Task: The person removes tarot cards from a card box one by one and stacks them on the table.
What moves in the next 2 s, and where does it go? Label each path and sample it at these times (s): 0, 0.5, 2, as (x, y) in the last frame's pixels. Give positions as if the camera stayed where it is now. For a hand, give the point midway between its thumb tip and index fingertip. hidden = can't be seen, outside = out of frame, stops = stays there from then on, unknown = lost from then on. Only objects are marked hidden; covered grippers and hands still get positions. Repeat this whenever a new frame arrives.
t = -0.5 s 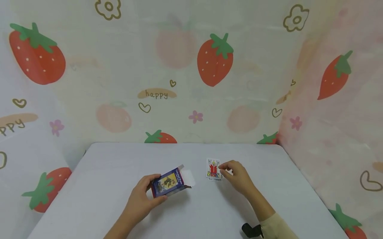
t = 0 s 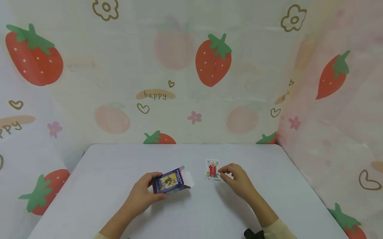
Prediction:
blue tarot card box: (169, 182) (172, 184) (172, 189)
right hand: (215, 170) (217, 173) (230, 181)

